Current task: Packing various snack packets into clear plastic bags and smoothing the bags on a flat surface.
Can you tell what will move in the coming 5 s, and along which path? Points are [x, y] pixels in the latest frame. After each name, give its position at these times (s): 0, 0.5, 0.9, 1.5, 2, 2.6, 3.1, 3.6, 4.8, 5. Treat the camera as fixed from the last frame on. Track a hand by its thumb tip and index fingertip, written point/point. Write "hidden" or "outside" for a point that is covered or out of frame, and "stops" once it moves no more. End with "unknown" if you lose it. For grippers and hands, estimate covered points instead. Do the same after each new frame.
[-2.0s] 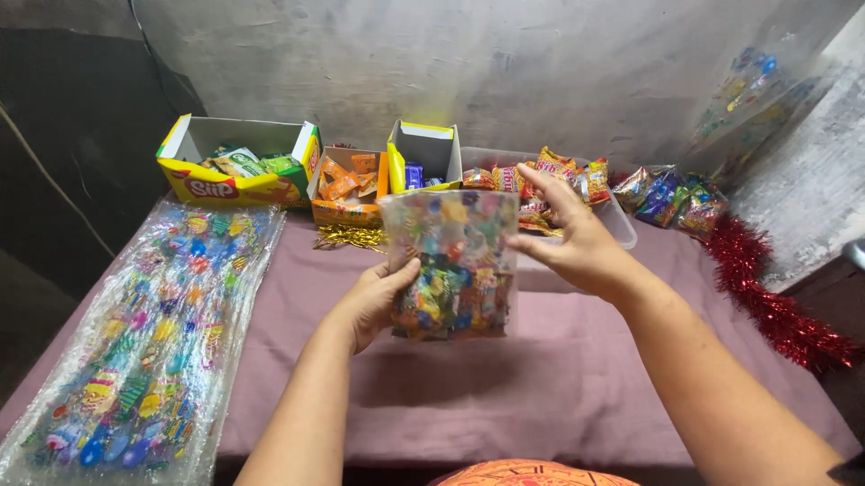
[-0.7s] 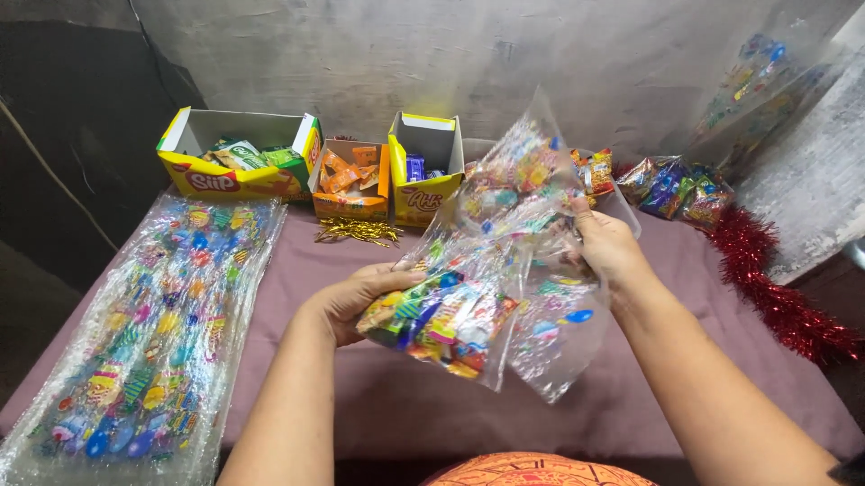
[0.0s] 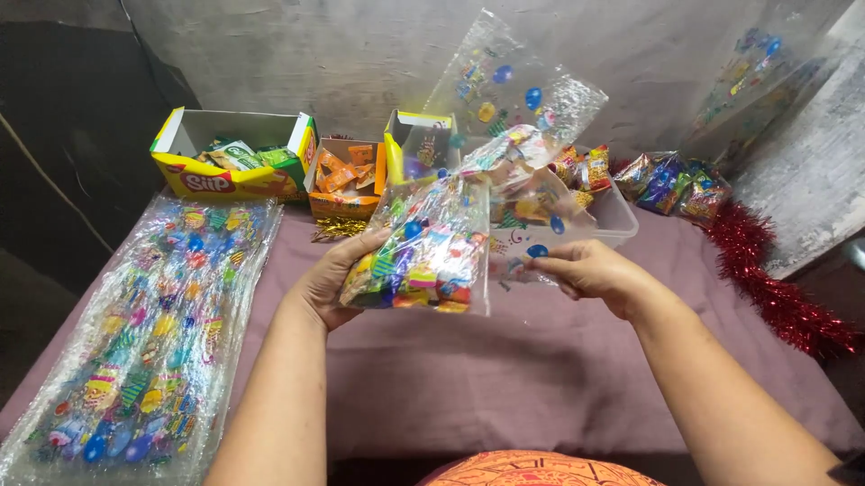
clear printed party bag filled with snacks: [453, 209] [467, 256] [462, 289] [458, 290] [465, 292] [452, 295] [454, 296] [456, 306] [459, 320] [463, 320]
left hand: [387, 235]/[397, 232] [381, 269]/[392, 274] [387, 293]/[394, 295] [400, 266]/[363, 259] [372, 275]/[346, 269] [347, 277]/[312, 295] [335, 271]/[306, 258] [385, 278]/[373, 262] [451, 317]/[444, 284] [453, 318]/[436, 281]
right hand: [531, 265]/[530, 269] [606, 220]/[574, 203] [612, 240]/[582, 235] [580, 261]/[556, 268] [578, 282]/[589, 266] [559, 312]/[564, 315] [561, 306]/[565, 297] [575, 299]/[578, 297] [459, 320]/[472, 289] [493, 312]/[516, 286]

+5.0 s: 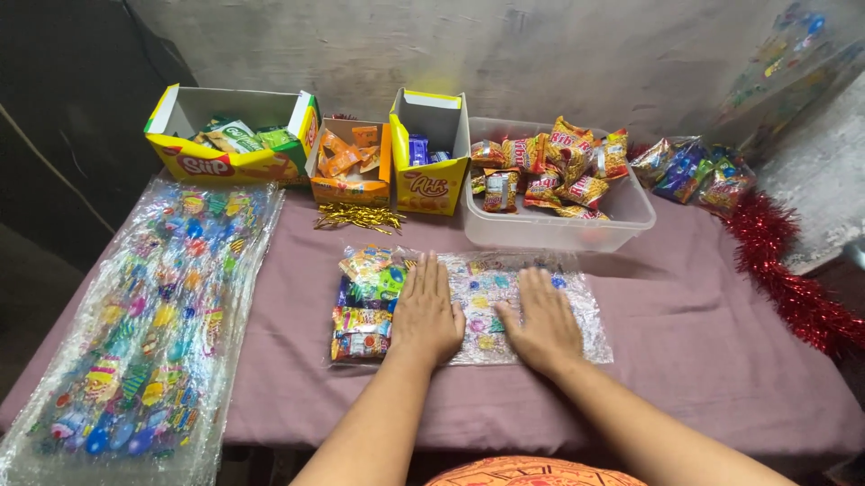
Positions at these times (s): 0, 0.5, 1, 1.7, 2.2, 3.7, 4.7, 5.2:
clear printed party bag filled with snacks: [468, 306] [470, 305] [468, 302] [467, 306] [473, 304] [474, 306] [486, 246] [488, 192]
left hand: [457, 305]/[441, 266] [460, 305]/[441, 264] [460, 305]/[441, 263] [458, 301]/[442, 263] [473, 305]/[460, 267] [473, 303]/[462, 268] [428, 239]/[425, 235] [438, 221]/[431, 220]
right hand: [499, 300]/[523, 272] [502, 283]/[514, 257] [467, 301]/[484, 267] [541, 287]/[559, 266] [481, 307]/[486, 273] [489, 305]/[506, 274] [542, 233]/[559, 185] [533, 237]/[530, 243]

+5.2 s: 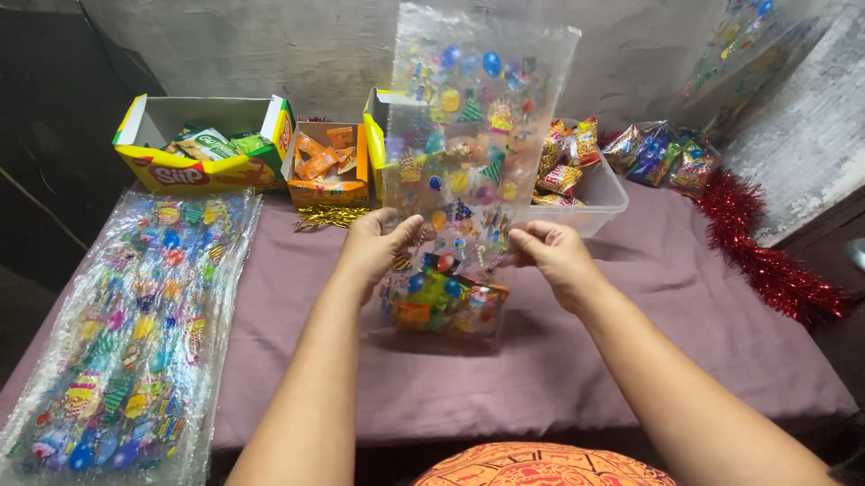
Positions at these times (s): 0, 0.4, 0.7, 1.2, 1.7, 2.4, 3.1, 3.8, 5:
left hand: [417, 221]/[411, 220] [434, 234]/[429, 234] [429, 237]/[424, 233] [441, 235]/[433, 222] [449, 245]/[435, 228] [479, 251]/[463, 240] [476, 252]/[463, 239] [476, 246]/[470, 247] [481, 259]/[468, 253]
right hand: [511, 230]/[508, 237] [520, 225]/[516, 209] [526, 234]/[522, 209] [521, 233]/[520, 224] [524, 241]/[525, 230] [510, 246]/[513, 238] [496, 252]/[495, 250] [490, 248]/[491, 241] [485, 250]/[490, 244]

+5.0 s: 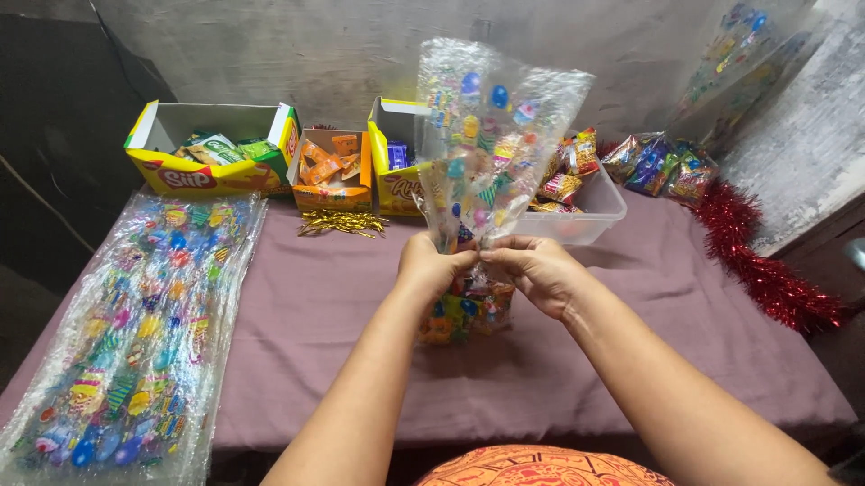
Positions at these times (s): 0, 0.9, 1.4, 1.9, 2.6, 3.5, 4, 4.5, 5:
clear printed party bag filled with snacks: [477, 205] [480, 204] [481, 204] [481, 201] [476, 196] [475, 204] [469, 204] [456, 201] [450, 205]
left hand: [481, 263]/[468, 258] [477, 251]/[470, 246] [466, 252]/[464, 246] [478, 253]/[477, 247] [475, 238]/[472, 238] [484, 246]/[469, 240] [488, 239]/[470, 230] [489, 228]/[484, 218] [489, 231]/[473, 227]
right hand: [485, 255]/[490, 249] [476, 251]/[486, 243] [482, 244]/[494, 232] [481, 246]/[490, 237] [479, 241]/[489, 234] [480, 243]/[490, 233] [491, 230]/[495, 231] [483, 237]/[469, 246] [469, 251]/[470, 253]

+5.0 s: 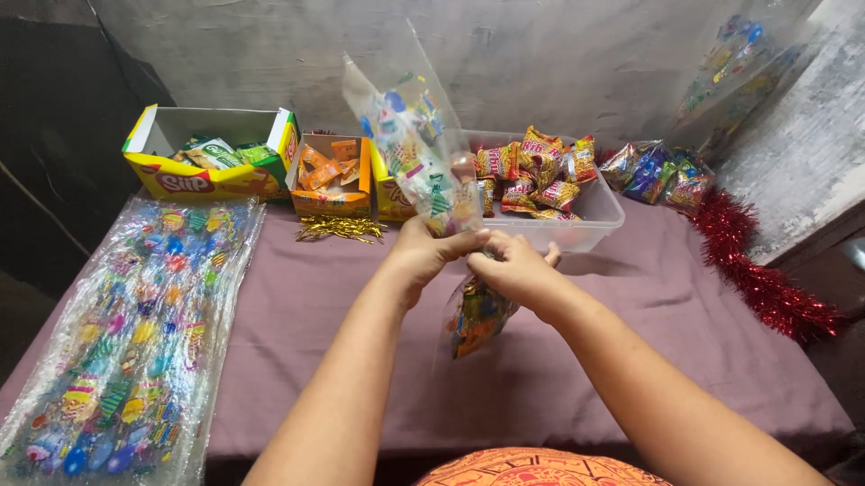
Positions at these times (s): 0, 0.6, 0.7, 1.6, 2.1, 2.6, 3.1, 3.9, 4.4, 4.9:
clear printed party bag filled with snacks: [450, 209] [465, 195] [482, 193] [434, 227] [490, 249] [487, 268] [493, 269] [477, 257] [485, 260] [501, 248]
left hand: [489, 236]/[473, 232] [493, 223]/[463, 213] [480, 235]/[453, 220] [487, 239]/[465, 254] [399, 269]/[393, 235] [373, 195]/[372, 217] [360, 196]/[356, 225] [337, 198]/[333, 226] [345, 225]/[347, 248] [354, 193]/[363, 225]
right hand: [469, 255]/[470, 258] [498, 232]/[497, 236] [509, 223]/[502, 238] [467, 279]/[463, 273] [519, 267]/[522, 289] [521, 286]/[524, 308] [533, 281]/[525, 300] [514, 279]/[508, 297] [522, 277]/[518, 294] [536, 265]/[527, 281]

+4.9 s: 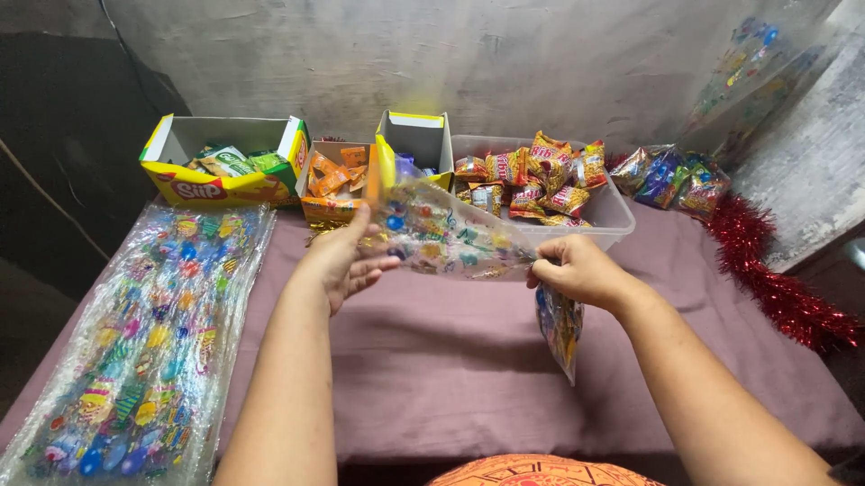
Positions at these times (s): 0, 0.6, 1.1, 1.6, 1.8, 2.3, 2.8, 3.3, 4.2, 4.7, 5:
clear printed party bag filled with snacks: [507, 254] [500, 241] [428, 243] [445, 277] [444, 278] [450, 240] [447, 223] [428, 212] [445, 186] [453, 186] [454, 186]
gold twist tie: hidden hidden hidden hidden hidden hidden hidden hidden hidden [330, 227] [332, 205]
left hand: [360, 199]/[371, 231] [341, 194]/[341, 221] [457, 219]/[465, 241] [324, 210]/[339, 235] [286, 232]/[308, 242] [265, 184]/[318, 170] [476, 246]/[471, 264] [462, 221]/[443, 240] [321, 230]/[303, 221] [316, 226]/[311, 222] [311, 213]/[309, 207]
right hand: [543, 271]/[534, 288] [535, 271]/[519, 287] [470, 293]/[468, 305] [478, 297]/[469, 319] [480, 299]/[469, 321] [482, 278]/[471, 297] [471, 260]/[458, 271] [450, 265]/[451, 245] [455, 216]/[447, 220] stops

